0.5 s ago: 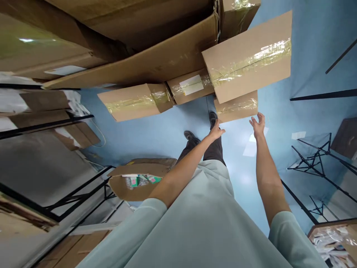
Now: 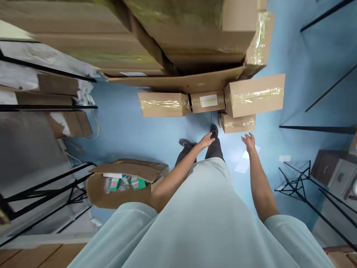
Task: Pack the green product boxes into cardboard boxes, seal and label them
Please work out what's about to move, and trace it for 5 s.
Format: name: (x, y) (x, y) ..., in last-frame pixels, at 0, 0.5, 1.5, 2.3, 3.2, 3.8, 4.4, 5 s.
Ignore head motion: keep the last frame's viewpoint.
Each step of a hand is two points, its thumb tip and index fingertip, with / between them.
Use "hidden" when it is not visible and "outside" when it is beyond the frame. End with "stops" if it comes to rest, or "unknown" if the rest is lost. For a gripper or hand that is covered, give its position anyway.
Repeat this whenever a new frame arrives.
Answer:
green product box with pink picture: hidden hidden hidden outside (136, 188) (143, 182) (109, 202) outside
left hand: (216, 139)/(214, 133) (90, 160)/(105, 145) outside outside (140, 189)/(143, 190) (146, 183)/(148, 185) (116, 202)/(119, 200) outside/(14, 239)
right hand: (244, 133)/(247, 131) (143, 142)/(157, 133) outside outside (132, 183)/(133, 180) (142, 176)/(144, 175) (106, 195)/(108, 191) outside

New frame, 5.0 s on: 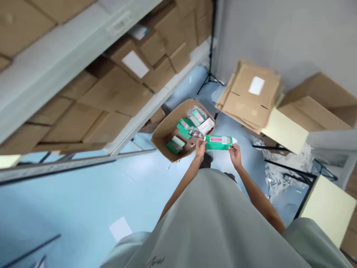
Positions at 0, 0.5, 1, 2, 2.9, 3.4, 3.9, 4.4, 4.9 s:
green product box with pink picture: (218, 142) (320, 210) (350, 239) outside outside outside outside outside outside
left hand: (207, 141)/(203, 142) (303, 191)/(295, 181) (347, 224)/(342, 214) outside outside outside outside outside outside
right hand: (229, 147)/(231, 146) (329, 232)/(322, 218) (342, 251)/(333, 241) outside/(353, 248) outside outside outside outside outside

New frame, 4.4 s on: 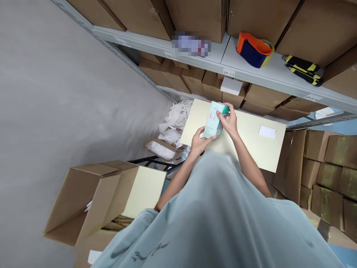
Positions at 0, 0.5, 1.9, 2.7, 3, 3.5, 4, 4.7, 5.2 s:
green product box with pink picture: (215, 121) (223, 126) (201, 121) (207, 121) (208, 122) (206, 117) (203, 122) (194, 126) (195, 127)
left hand: (215, 137)/(207, 128) (214, 144)/(213, 132) (193, 137)/(188, 131) (189, 133)/(196, 126) (193, 134)/(202, 129) (203, 135)/(201, 123) (191, 122)/(195, 124) (184, 129)/(190, 130) (177, 133)/(183, 134)
right hand: (217, 111)/(222, 103) (228, 115)/(229, 108) (202, 113)/(212, 102) (204, 113)/(217, 102) (206, 114)/(217, 104) (208, 112)/(220, 101) (197, 127)/(201, 117) (183, 126)/(188, 117) (198, 115)/(204, 117)

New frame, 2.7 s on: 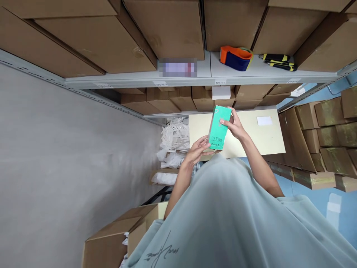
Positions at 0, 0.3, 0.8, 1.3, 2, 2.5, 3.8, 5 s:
green product box with pink picture: (219, 128) (221, 128) (217, 124) (214, 130) (204, 138) (203, 139) (200, 125) (200, 125)
left hand: (210, 145)/(210, 136) (215, 144)/(217, 137) (221, 142)/(212, 132) (201, 135)/(205, 135) (195, 144)/(200, 143) (190, 151)/(195, 149) (185, 165)/(187, 162) outside
right hand: (220, 121)/(222, 108) (221, 122)/(223, 109) (221, 119)/(225, 106) (215, 137)/(216, 126) (200, 140)/(200, 131) (203, 127)/(208, 126) (188, 146)/(185, 142) outside

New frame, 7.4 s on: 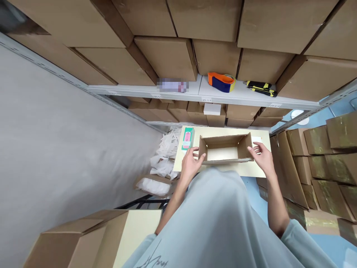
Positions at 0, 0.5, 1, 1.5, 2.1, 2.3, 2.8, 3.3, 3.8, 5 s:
foldable cardboard box with white label: (225, 148) (220, 146) (222, 143) (222, 149) (221, 148) (220, 145) (222, 154) (220, 150) (217, 147) (218, 152)
left hand: (204, 154)/(199, 149) (199, 149)/(197, 142) (210, 154)/(211, 149) (212, 156)/(203, 142) (207, 143)/(205, 139) (207, 141)/(205, 138) (210, 148)/(210, 143) (209, 148)/(209, 143) (209, 145)/(208, 143) (206, 144)/(207, 142)
right hand: (250, 148)/(252, 145) (242, 140)/(246, 133) (239, 124)/(241, 127) (239, 136)/(237, 136) (233, 145)/(235, 142) (233, 143)/(235, 141) (235, 153)/(237, 152) (232, 149)/(234, 148) (231, 148)/(233, 146) (232, 148)/(233, 141)

